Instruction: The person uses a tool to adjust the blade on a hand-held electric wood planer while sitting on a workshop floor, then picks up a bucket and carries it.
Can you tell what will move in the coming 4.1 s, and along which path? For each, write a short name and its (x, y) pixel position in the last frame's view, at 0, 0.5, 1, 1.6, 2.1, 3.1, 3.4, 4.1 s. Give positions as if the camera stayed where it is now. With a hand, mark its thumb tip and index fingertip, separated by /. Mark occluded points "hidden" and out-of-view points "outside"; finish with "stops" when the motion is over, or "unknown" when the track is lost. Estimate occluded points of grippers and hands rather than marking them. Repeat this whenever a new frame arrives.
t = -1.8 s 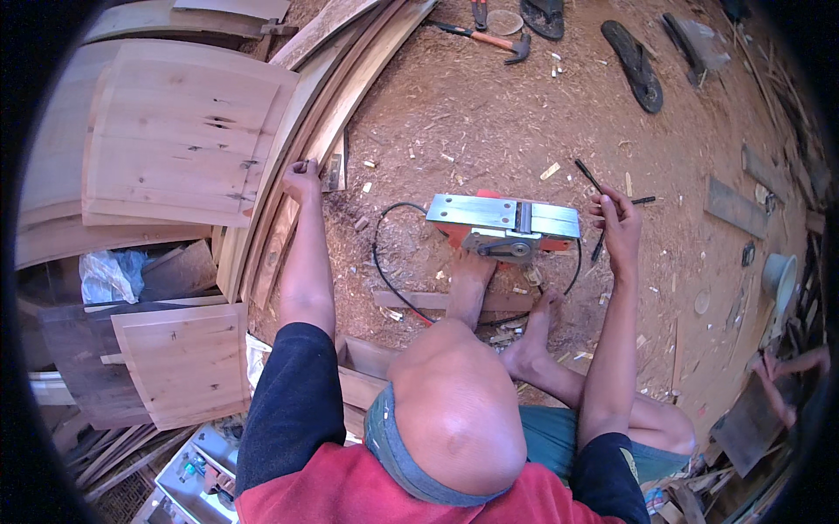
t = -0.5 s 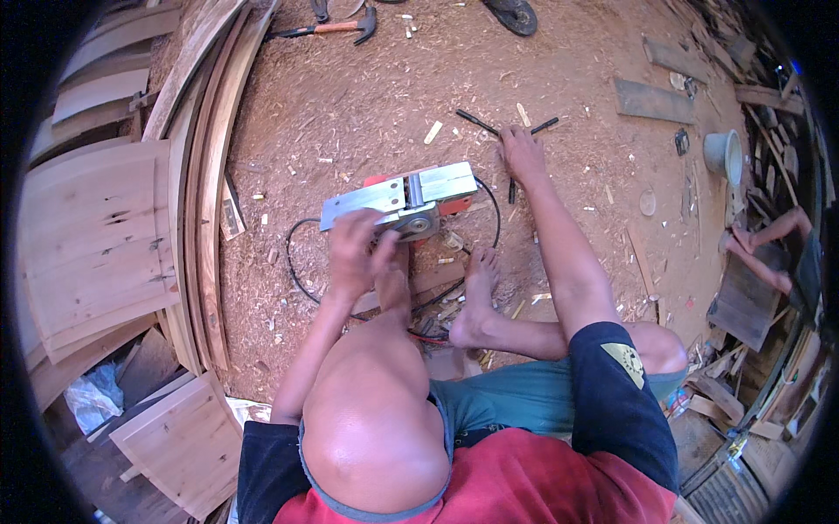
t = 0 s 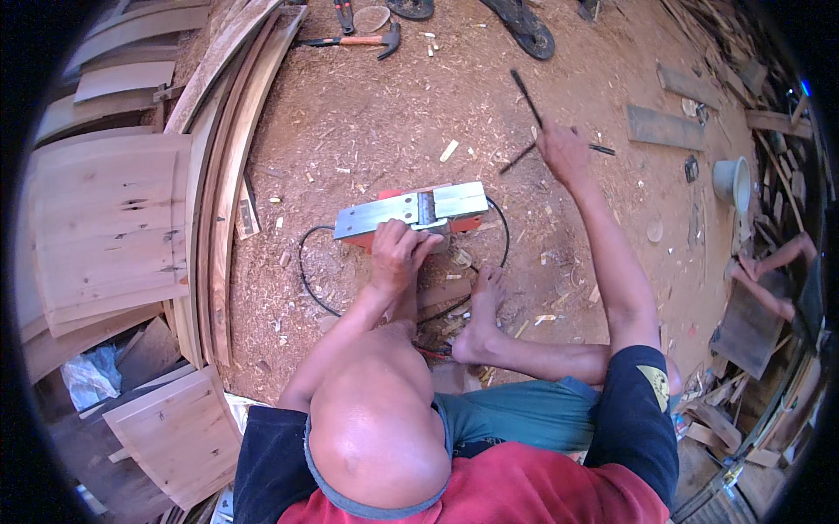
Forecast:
black Y-shaped socket wrench: (545, 134) (430, 137) (413, 143) (385, 112) (406, 115) (429, 167) (417, 150) (413, 146)
left hand: (438, 242)/(425, 238) (437, 239)/(419, 241) (340, 134)/(358, 126) (375, 82)/(386, 88) (401, 80)/(412, 79) (412, 79)/(424, 82) (340, 106)/(356, 103) (459, 138)/(459, 109)
right hand: (544, 135)/(547, 129) (431, 139)/(433, 133) (412, 163)/(413, 158) (405, 185)/(397, 172) (414, 174)/(412, 168) (434, 132)/(435, 133) (449, 125)/(457, 124) (415, 170)/(417, 163)

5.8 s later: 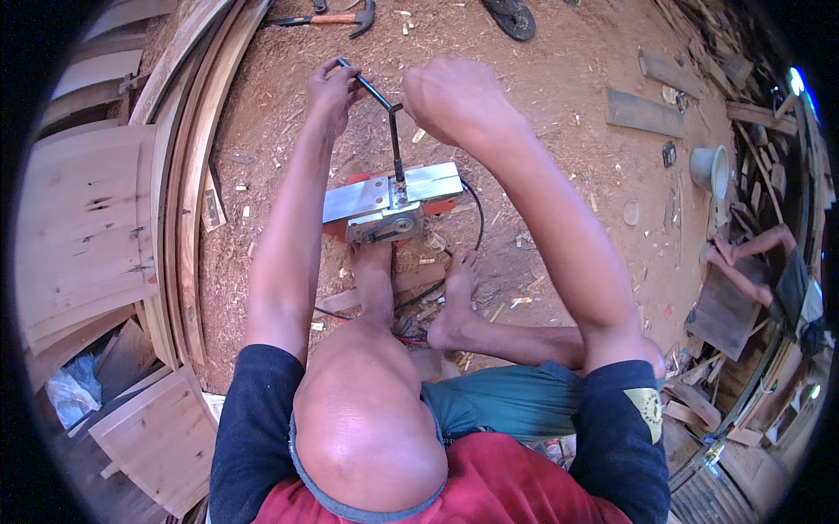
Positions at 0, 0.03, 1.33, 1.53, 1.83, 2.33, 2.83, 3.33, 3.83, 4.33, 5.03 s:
orange and silver electric planer: (391, 203) (391, 203) (391, 203) (391, 203) (391, 203) (391, 203) (391, 203) (391, 203) (391, 203) (391, 203) (369, 217)
black Y-shaped socket wrench: (392, 110) (389, 110) (379, 126) (381, 114) (384, 111) (391, 121) (397, 122) (382, 120) (376, 125) (364, 130) (367, 135)
left hand: (352, 65)/(344, 61) (347, 66)/(340, 63) (374, 129)/(387, 98) (392, 116)/(404, 93) (344, 216)/(355, 197) (307, 129)/(298, 112) (352, 72)/(339, 62) (349, 68)/(349, 65) (307, 79)/(324, 78) (257, 129)/(281, 123) (368, 208)/(355, 190)
right hand: (413, 89)/(424, 95) (414, 92)/(428, 95) (386, 120)/(388, 104) (377, 135)/(377, 124) (386, 132)/(383, 132) (388, 147)/(395, 141) (428, 128)/(419, 122) (397, 128)/(412, 125) (389, 118)/(415, 100) (401, 112)/(417, 89) (370, 164)/(377, 163)

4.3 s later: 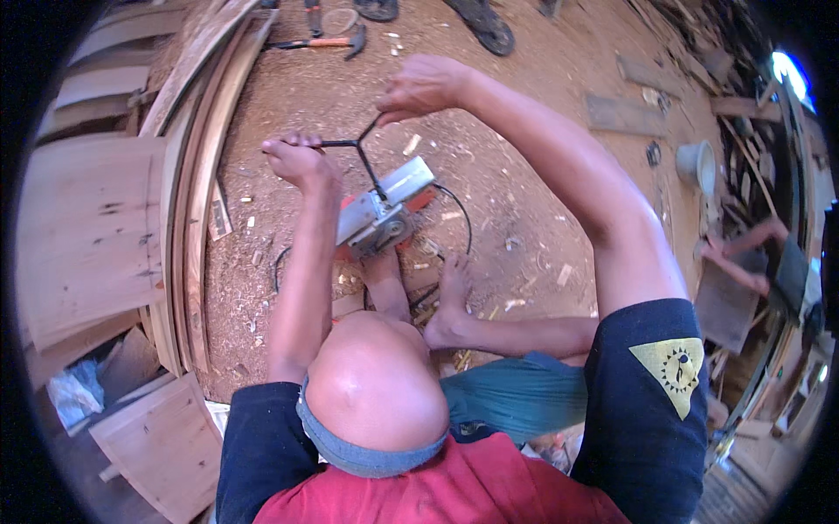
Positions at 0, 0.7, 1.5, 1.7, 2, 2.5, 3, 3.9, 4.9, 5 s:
orange and silver electric planer: (383, 207) (365, 221) stops
black Y-shaped socket wrench: (358, 143) (356, 148) (329, 156) (333, 150) (330, 148) (338, 145) (345, 137) (350, 133) (350, 132) (352, 121)
left hand: (262, 143)/(283, 138) (363, 214)/(351, 198) (376, 177)/(371, 172) (375, 182)/(370, 176) (374, 181)/(369, 172) (377, 175)/(375, 169) (380, 175)/(376, 164) (383, 174)/(376, 170) (384, 199)/(376, 187) (383, 193)/(373, 183)
right hand: (390, 125)/(403, 105) (363, 174)/(370, 173) (352, 163)/(351, 164) (354, 164)/(351, 168) (350, 167)/(347, 172) (360, 162)/(361, 169) (364, 162)/(363, 167) (363, 155)/(366, 163) (359, 152)/(357, 158) (359, 144)/(355, 150)

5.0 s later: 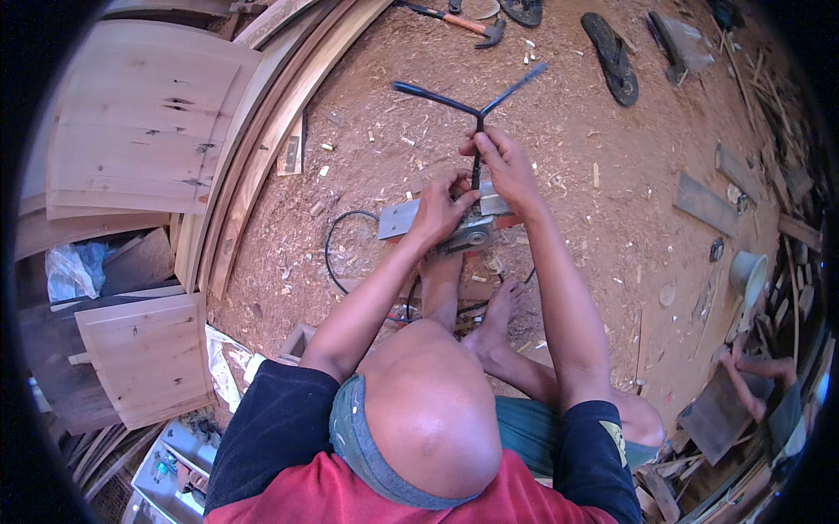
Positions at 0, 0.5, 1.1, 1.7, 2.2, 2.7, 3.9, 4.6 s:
orange and silver electric planer: (458, 224) (458, 224) (458, 224) (458, 224) (458, 224) (449, 216) (455, 213) (466, 200)
black Y-shaped socket wrench: (480, 115) (578, 114) (581, 189) stops
small metal planer blade plate: hidden (474, 203) (474, 203) (474, 203) (474, 203) (474, 206) (497, 160) (543, 270)
left hand: (476, 197)/(469, 183) (448, 156)/(445, 146) (508, 148)/(507, 145) (266, 137)/(261, 140) (255, 150)/(253, 155) (477, 251)/(480, 225) (479, 234)/(464, 223) (475, 243)/(456, 193)
right hand: (475, 140)/(466, 144) (569, 125)/(564, 128) (580, 200)/(581, 195) (582, 185)/(588, 175) (550, 172)/(551, 162) (497, 193)/(484, 189) (502, 174)/(499, 157) (544, 278)/(538, 246)

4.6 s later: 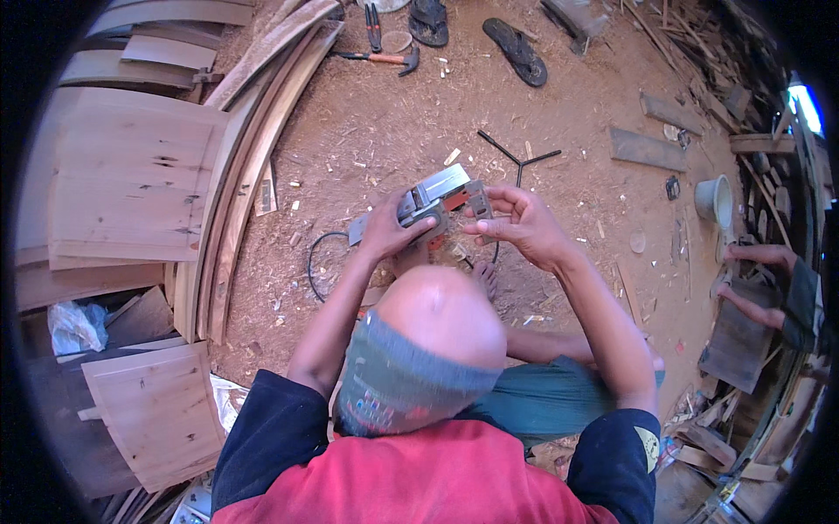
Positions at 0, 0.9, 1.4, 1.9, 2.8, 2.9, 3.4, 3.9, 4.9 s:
orange and silver electric planer: (422, 203) (423, 200) (423, 200) (423, 200) (423, 200) (423, 200) (423, 200) (426, 190) (331, 230)
small metal planer blade plate: (480, 210) (592, 326) (579, 297) (608, 279) hidden hidden hidden hidden hidden
left hand: (432, 226)/(408, 193) (312, 218)/(304, 216) (254, 170)/(247, 173) (316, 173)/(319, 166) (288, 226)/(285, 218) (291, 211)/(285, 206) (294, 182)/(275, 171) (425, 226)/(431, 169) (351, 248)/(330, 200)
right hand: (482, 214)/(472, 196) (607, 312)/(609, 297) (591, 290)/(591, 279) (619, 275)/(617, 257) (659, 258)/(660, 243) (672, 279)/(672, 269) (642, 290)/(646, 280) (630, 263)/(633, 248) (509, 201)/(518, 196)

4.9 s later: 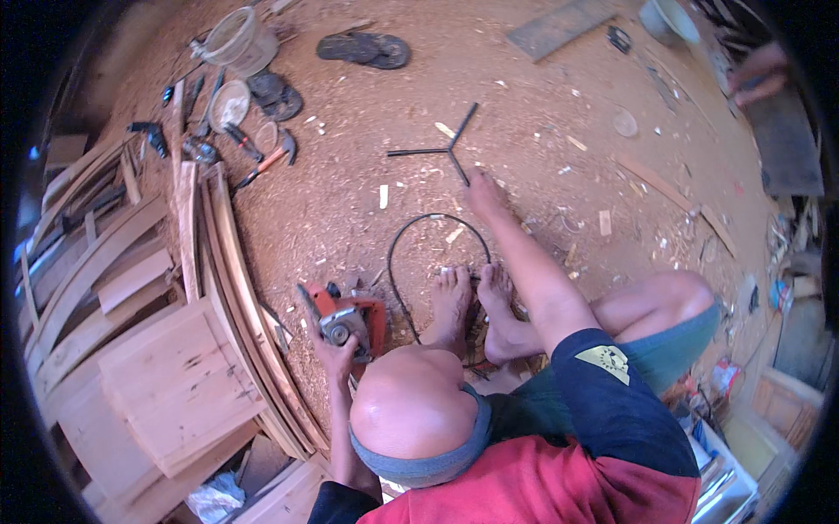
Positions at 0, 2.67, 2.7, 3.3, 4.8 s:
right hand: (468, 189)/(474, 176) outside (645, 511)/(632, 511) unknown

